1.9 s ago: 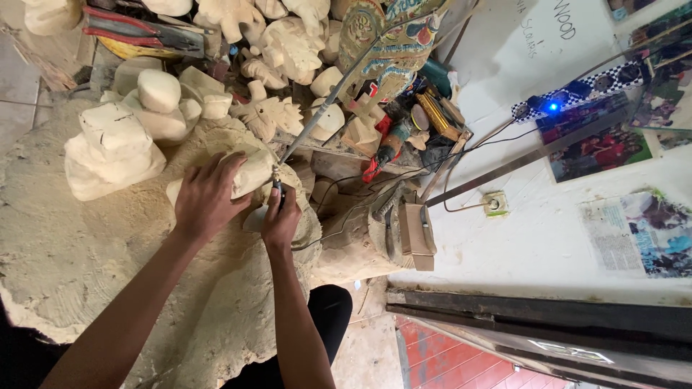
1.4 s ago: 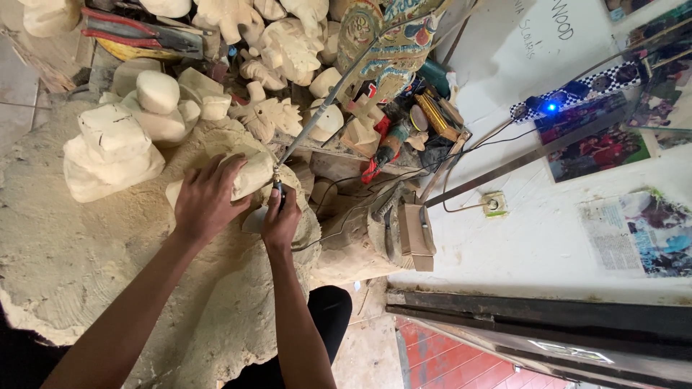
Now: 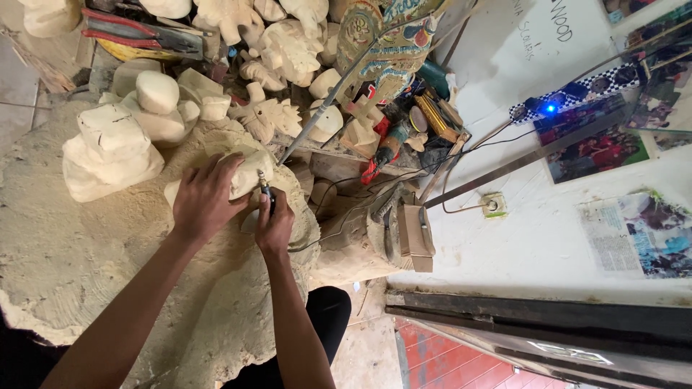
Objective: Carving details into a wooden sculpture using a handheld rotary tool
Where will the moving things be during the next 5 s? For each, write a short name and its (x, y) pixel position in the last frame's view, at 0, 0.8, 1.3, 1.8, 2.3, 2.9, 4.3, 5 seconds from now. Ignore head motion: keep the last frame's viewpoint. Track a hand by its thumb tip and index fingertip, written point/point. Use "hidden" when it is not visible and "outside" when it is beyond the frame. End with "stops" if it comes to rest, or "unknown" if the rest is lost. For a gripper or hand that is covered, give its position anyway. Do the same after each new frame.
right hand: (264, 195)/(265, 191) (258, 200)/(258, 194) (263, 196)/(263, 191) (279, 191)/(276, 186) (260, 197)/(261, 191) (261, 197)/(262, 190) (260, 199)/(261, 194) (270, 191)/(264, 192)

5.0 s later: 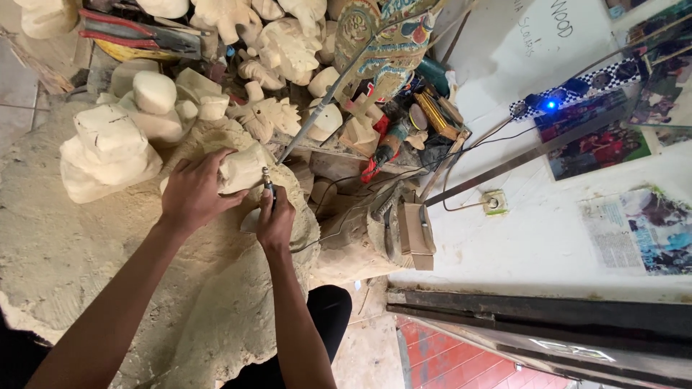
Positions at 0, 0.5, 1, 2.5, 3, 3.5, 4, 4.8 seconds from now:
left hand: (241, 192)/(230, 149) (243, 194)/(234, 151) (243, 193)/(236, 154) (247, 193)/(237, 152) (246, 193)/(236, 153) (245, 194)/(236, 154) (247, 194)/(237, 157) (246, 192)/(242, 160)

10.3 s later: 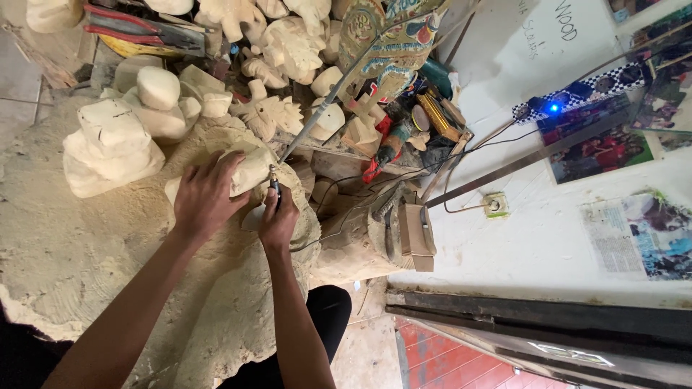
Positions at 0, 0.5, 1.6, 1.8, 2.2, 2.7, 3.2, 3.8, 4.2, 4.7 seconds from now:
left hand: (250, 184)/(240, 154) (251, 185)/(242, 155) (247, 189)/(243, 159) (236, 188)/(243, 153) (249, 189)/(255, 149) (251, 184)/(248, 147) stops

